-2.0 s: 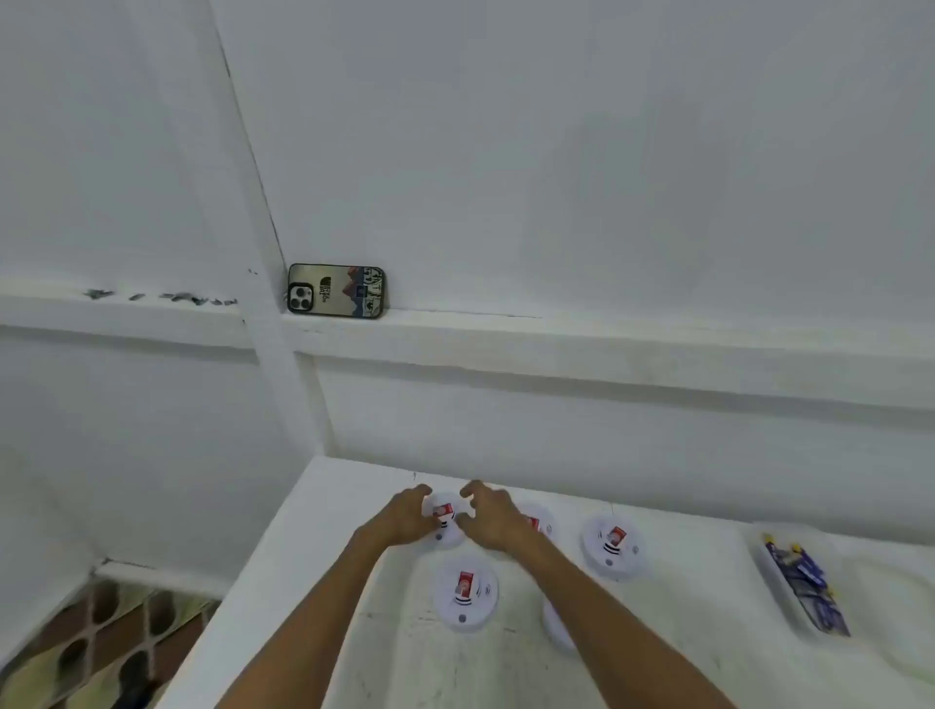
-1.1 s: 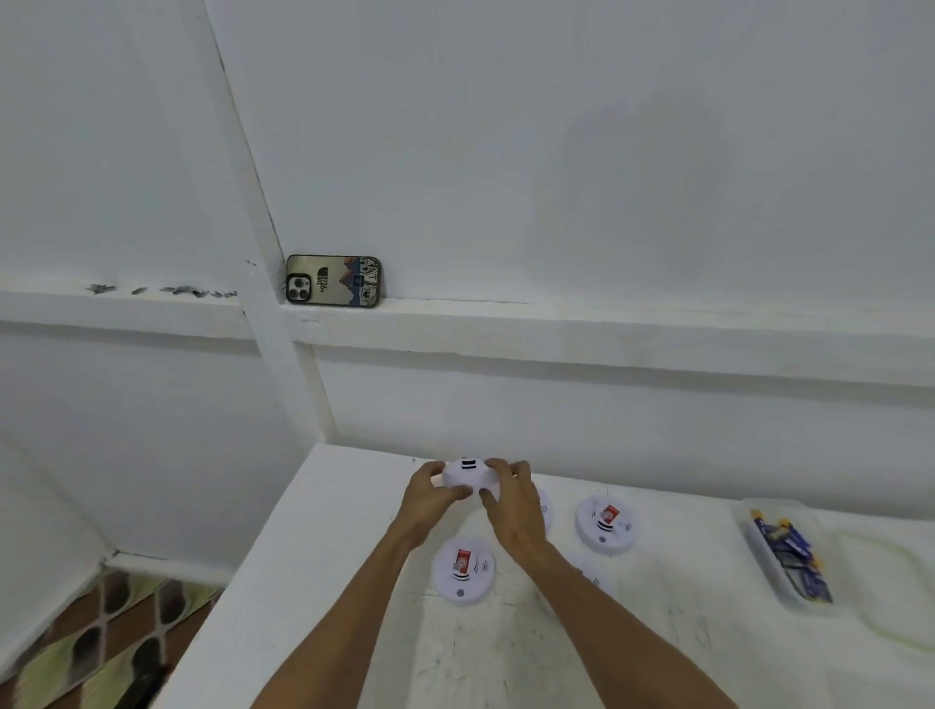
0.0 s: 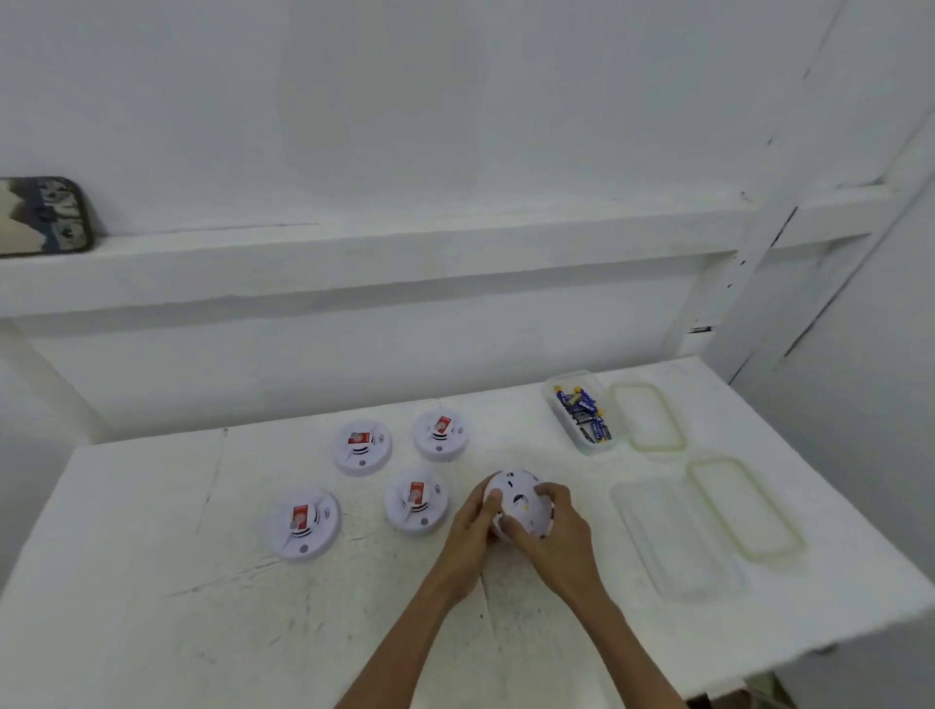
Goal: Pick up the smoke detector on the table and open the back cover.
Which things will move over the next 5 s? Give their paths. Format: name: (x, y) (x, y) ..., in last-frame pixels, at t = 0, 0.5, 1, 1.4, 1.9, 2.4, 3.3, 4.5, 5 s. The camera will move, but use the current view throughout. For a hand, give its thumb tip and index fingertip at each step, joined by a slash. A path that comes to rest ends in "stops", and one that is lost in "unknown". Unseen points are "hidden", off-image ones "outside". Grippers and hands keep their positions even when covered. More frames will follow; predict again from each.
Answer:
round white smoke detector: (517, 501) (506, 516) (510, 518) (502, 506) (503, 511) (493, 513) (496, 519) (488, 508) (493, 516)
white plastic back cover: (520, 501) (509, 515) (514, 516) (507, 504) (509, 508) (499, 510) (509, 513) (555, 508) hidden
black AA battery: hidden hidden hidden hidden hidden hidden hidden (482, 486) (498, 495)
left hand: (499, 489)/(504, 481) (492, 515)/(495, 492) (491, 517)/(497, 491) (484, 502)/(503, 500) (496, 498)/(500, 487) (483, 497)/(491, 488) (486, 497)/(504, 497) (463, 496)/(498, 494) (452, 493)/(508, 500)
right hand: (501, 518)/(535, 490) (495, 534)/(526, 501) (503, 537)/(529, 504) (498, 525)/(520, 491) (498, 529)/(522, 487) (492, 534)/(510, 490) (491, 531)/(518, 503) (542, 527)/(574, 499) (507, 500)/(503, 468)

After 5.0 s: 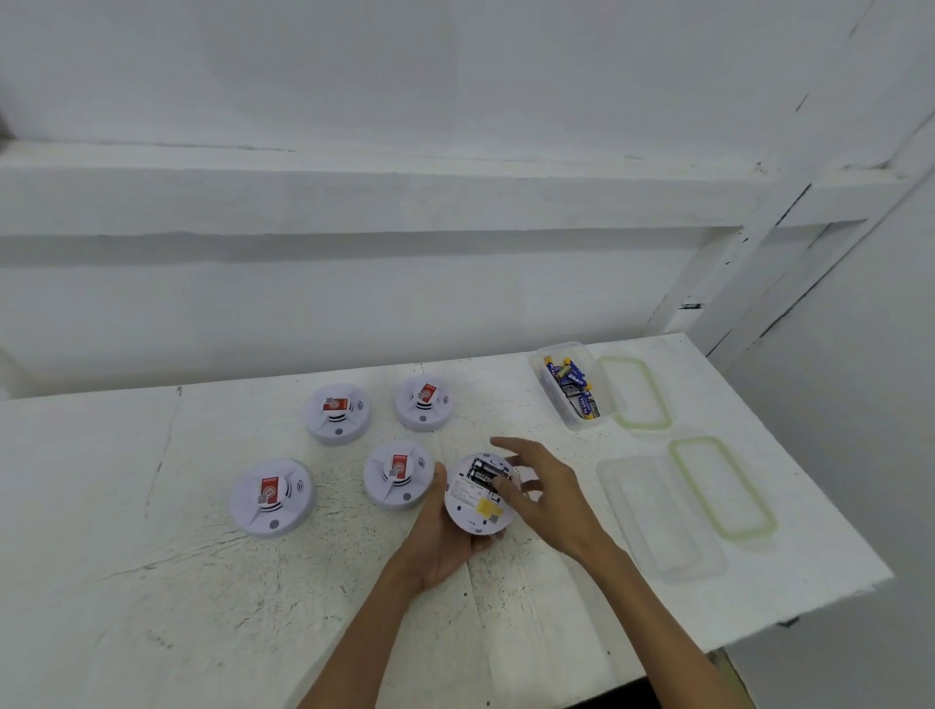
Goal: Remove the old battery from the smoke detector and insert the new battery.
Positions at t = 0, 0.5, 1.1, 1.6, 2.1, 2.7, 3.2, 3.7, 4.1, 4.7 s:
black AA battery: (486, 469) (499, 467) (501, 478) (499, 488) (498, 486) (511, 468) (571, 456) (568, 460) (597, 440) (629, 484)
left hand: (438, 467)/(496, 474) (472, 473)/(486, 469) (475, 483)/(483, 466) stops
right hand: (499, 478)/(496, 444) (500, 477)/(504, 441) (510, 472)/(504, 456) (501, 469)/(509, 469) (499, 473)/(511, 468) (519, 461)/(525, 455) (568, 459)/(566, 451) (568, 464)/(569, 454) (597, 445)/(594, 434) (637, 475)/(634, 484)

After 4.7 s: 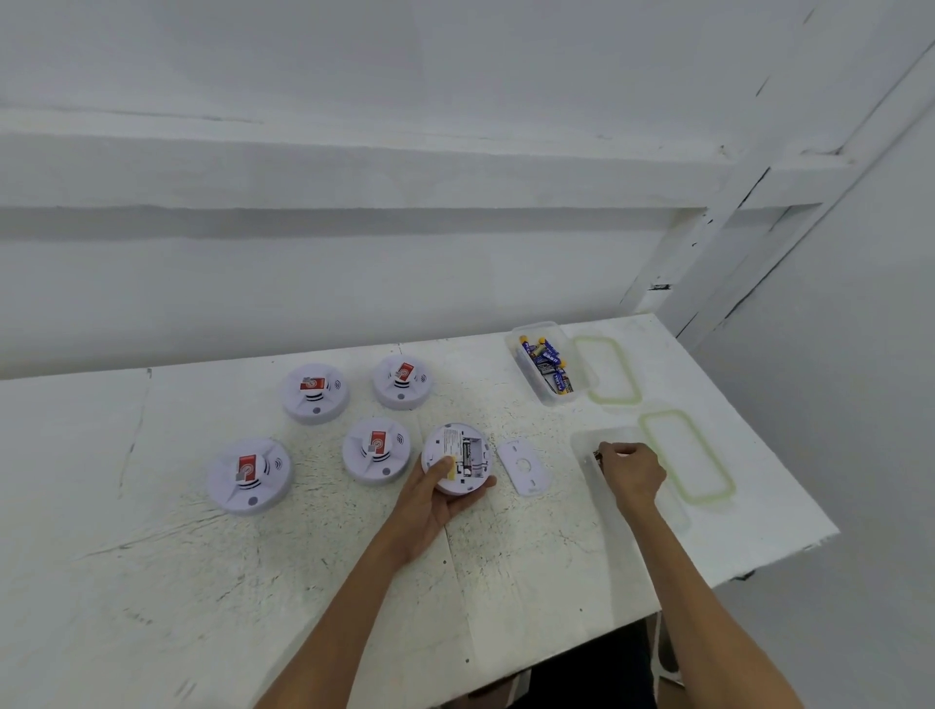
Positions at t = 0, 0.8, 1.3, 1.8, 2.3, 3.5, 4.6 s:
round white smoke detector: (457, 458) (457, 457) (455, 456) (454, 458) (454, 462) (473, 440) (471, 438)
black AA battery: (600, 455) (590, 445) (584, 439) stops
black AA battery: (466, 455) (467, 454) (465, 454) (462, 458) (464, 456) (603, 456) (588, 443)
left hand: (451, 459)/(457, 445) (451, 457)/(458, 444) (449, 457)/(457, 442) (449, 461)/(457, 445) (447, 462)/(460, 447) (467, 445)/(466, 429) (464, 444)/(456, 413)
right hand: (608, 446)/(605, 454) (595, 413)/(592, 418) (472, 452)/(471, 438) (472, 475)/(473, 456) (472, 477)/(462, 462) (614, 440)/(611, 451) (576, 373)/(565, 362)

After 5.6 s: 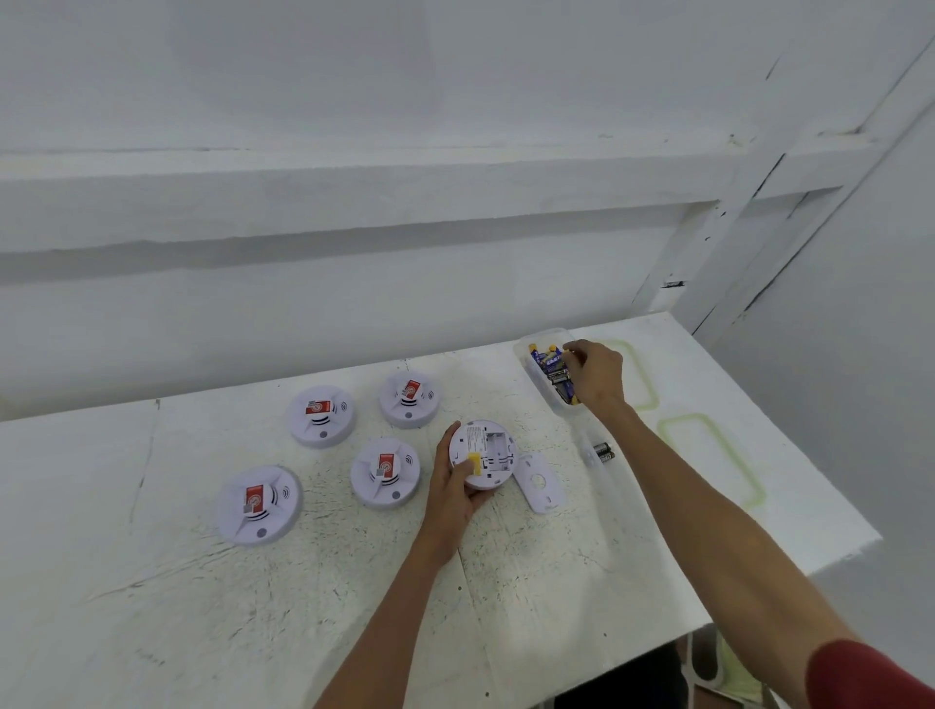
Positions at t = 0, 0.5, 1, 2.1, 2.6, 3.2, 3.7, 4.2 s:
blue and yellow AA battery: (567, 358) (529, 384) (505, 448) stops
blue and yellow AA battery: hidden hidden hidden hidden hidden hidden (562, 363) (531, 390)
right hand: (574, 355)/(569, 353) (544, 374)/(546, 373) (503, 431)/(504, 432) (511, 464)/(507, 445) (531, 412)/(530, 419) (573, 387)/(574, 380) (567, 366)/(563, 363) (527, 407)/(521, 383)

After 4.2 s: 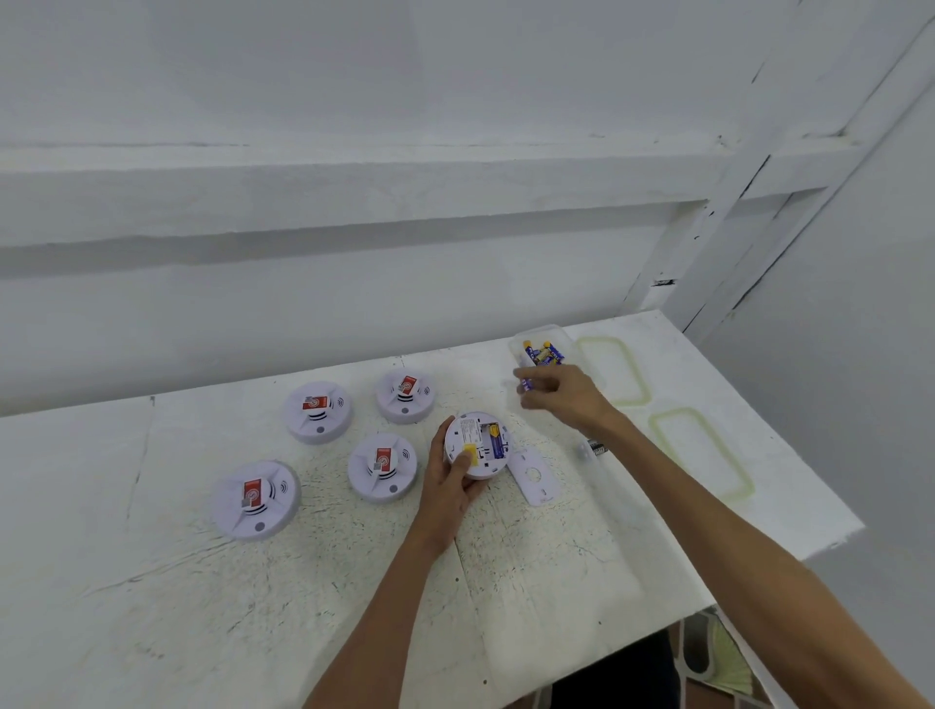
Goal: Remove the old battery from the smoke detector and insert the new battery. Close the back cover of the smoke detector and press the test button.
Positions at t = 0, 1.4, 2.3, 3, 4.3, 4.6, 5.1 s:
white plastic back cover: (533, 475) (533, 475) (529, 462) (492, 446) stops
blue and yellow AA battery: (526, 384) (485, 441) (484, 443) hidden hidden hidden hidden
right hand: (522, 401)/(516, 378) (492, 431)/(489, 424) (510, 474)/(542, 458) (481, 467)/(479, 420) (492, 469)/(498, 397) (489, 472)/(492, 407) (501, 486)/(504, 428)

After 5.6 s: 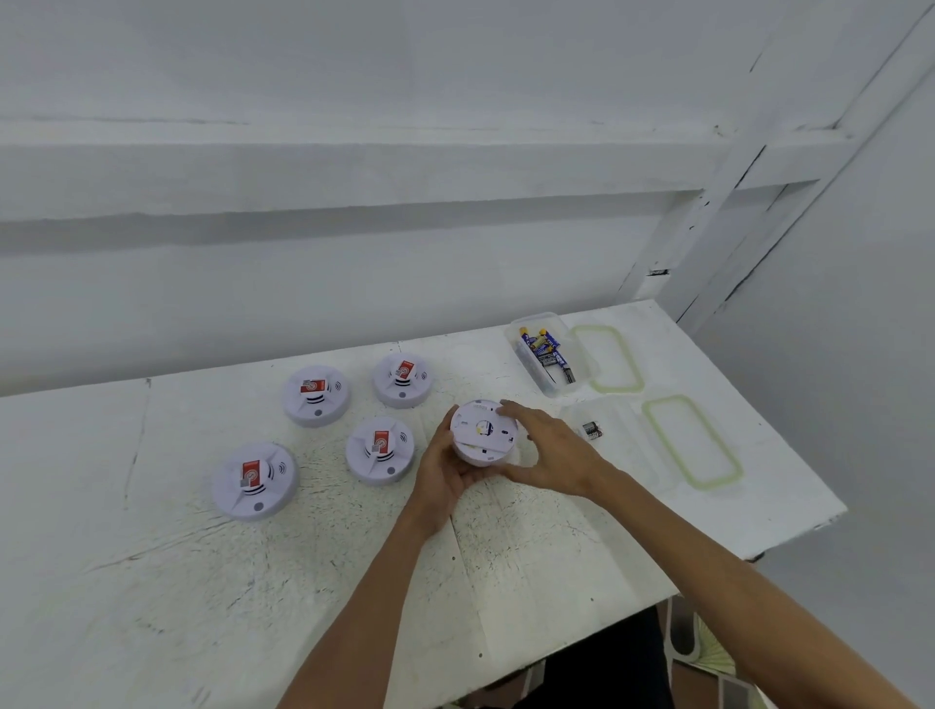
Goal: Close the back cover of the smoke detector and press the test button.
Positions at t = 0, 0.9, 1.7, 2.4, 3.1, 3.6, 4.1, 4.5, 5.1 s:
round white smoke detector: (484, 433) (495, 422) (502, 442) (494, 425) (492, 430) stops
left hand: (458, 432)/(467, 412) (484, 446)/(468, 415) (481, 451)/(474, 422) (491, 450)/(462, 416) (496, 459)/(472, 408) (496, 459)/(472, 409) (481, 439)/(473, 412) (469, 438)/(467, 415) (469, 438)/(469, 414)
right hand: (499, 468)/(499, 408) (512, 424)/(511, 397) (500, 410)/(498, 427) (514, 420)/(509, 407) (511, 430)/(503, 415) stops

